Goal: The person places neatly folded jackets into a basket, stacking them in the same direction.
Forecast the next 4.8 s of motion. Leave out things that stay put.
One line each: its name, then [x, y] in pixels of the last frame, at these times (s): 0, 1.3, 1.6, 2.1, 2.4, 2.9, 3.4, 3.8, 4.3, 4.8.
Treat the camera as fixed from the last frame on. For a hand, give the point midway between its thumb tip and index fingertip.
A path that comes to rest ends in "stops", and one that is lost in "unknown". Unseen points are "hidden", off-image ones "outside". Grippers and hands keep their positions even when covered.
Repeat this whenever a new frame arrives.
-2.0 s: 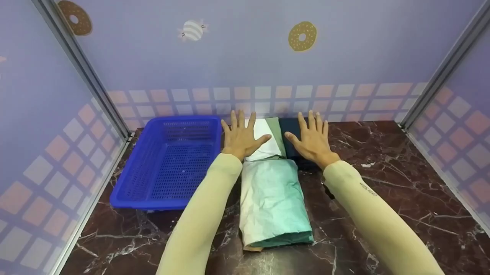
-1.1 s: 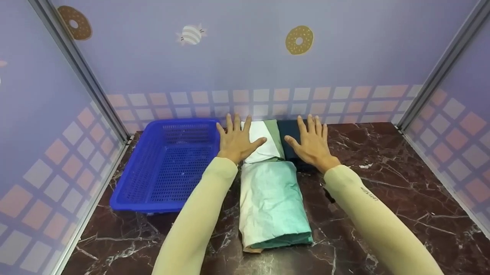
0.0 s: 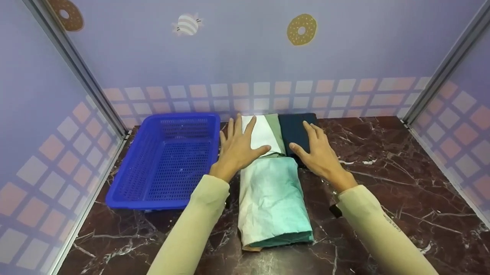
right hand: [295, 130] [295, 161] [294, 165] [293, 169] [292, 170] [289, 173] [288, 174] stops

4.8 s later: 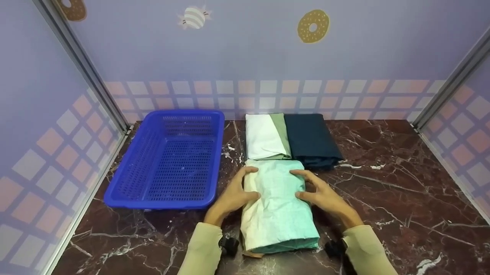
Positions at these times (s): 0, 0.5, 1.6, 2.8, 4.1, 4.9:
folded mint and cream gradient jacket: [278, 205] [280, 202] [281, 191] [260, 161] [219, 137] [190, 135]
left hand: [255, 179] [257, 176] [256, 167] [234, 135] [195, 109] [169, 105]
right hand: [290, 179] [294, 176] [299, 165] [283, 136] [247, 115] [220, 118]

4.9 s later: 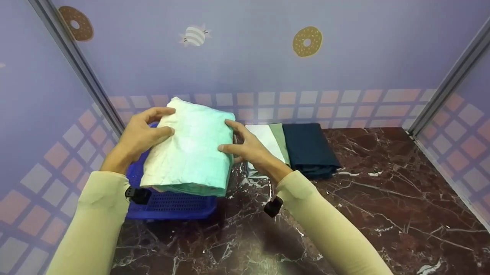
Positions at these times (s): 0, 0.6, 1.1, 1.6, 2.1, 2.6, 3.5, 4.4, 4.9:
folded mint and cream gradient jacket: [192, 147] [179, 156] [178, 166] [177, 169] [173, 173] [174, 177] stops
left hand: [172, 118] [161, 128] [161, 142] [163, 149] [159, 155] [160, 162] [166, 164] [208, 141] [233, 141]
right hand: [220, 130] [206, 140] [201, 152] [197, 156] [191, 161] [192, 167] [191, 169] [223, 144] [244, 142]

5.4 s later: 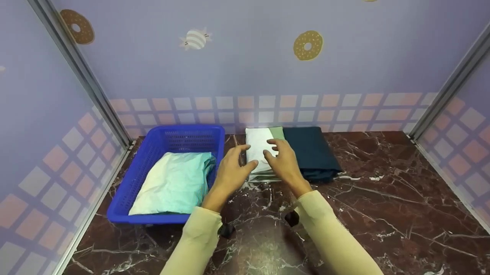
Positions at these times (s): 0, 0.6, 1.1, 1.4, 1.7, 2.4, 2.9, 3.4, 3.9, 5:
folded white and olive green jacket: [267, 154] [267, 154] [267, 154] [267, 154] [267, 153] [264, 154] [264, 161] [263, 165] [263, 172] [262, 175]
left hand: [250, 151] [252, 152] [255, 156] [252, 160] [251, 160] [250, 160] [243, 159] [244, 162] [243, 161] [242, 166]
right hand: [263, 143] [277, 146] [279, 150] [277, 154] [275, 158] [274, 160] [275, 161] [275, 161] [275, 159] [275, 165]

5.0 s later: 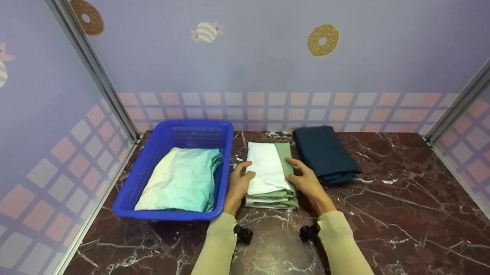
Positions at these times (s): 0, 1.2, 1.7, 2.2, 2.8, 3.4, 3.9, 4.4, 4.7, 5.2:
folded white and olive green jacket: [271, 174] [277, 168] [281, 163] [282, 161] [280, 161] [270, 160] [260, 160] [243, 155] [231, 148] [207, 149]
left hand: [250, 164] [257, 159] [260, 154] [260, 152] [258, 150] [248, 148] [238, 145] [221, 138] [208, 133] [186, 135]
right hand: [284, 164] [290, 157] [295, 152] [296, 150] [294, 149] [286, 149] [277, 149] [261, 145] [249, 140] [224, 142]

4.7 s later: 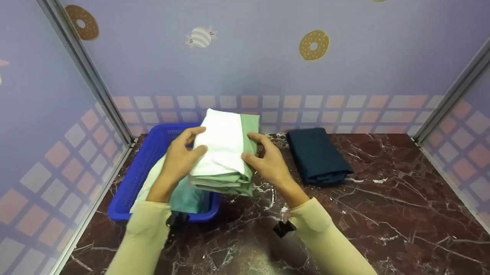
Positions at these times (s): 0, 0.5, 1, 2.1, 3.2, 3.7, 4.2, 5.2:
folded white and olive green jacket: [226, 150] [201, 152] [186, 161] [179, 177] stops
left hand: [203, 135] [181, 138] [166, 146] [159, 171] [159, 164] [182, 149] [203, 145] [263, 148]
right hand: [243, 142] [219, 145] [203, 154] [192, 179] [192, 177] [212, 159] [239, 153] [291, 152]

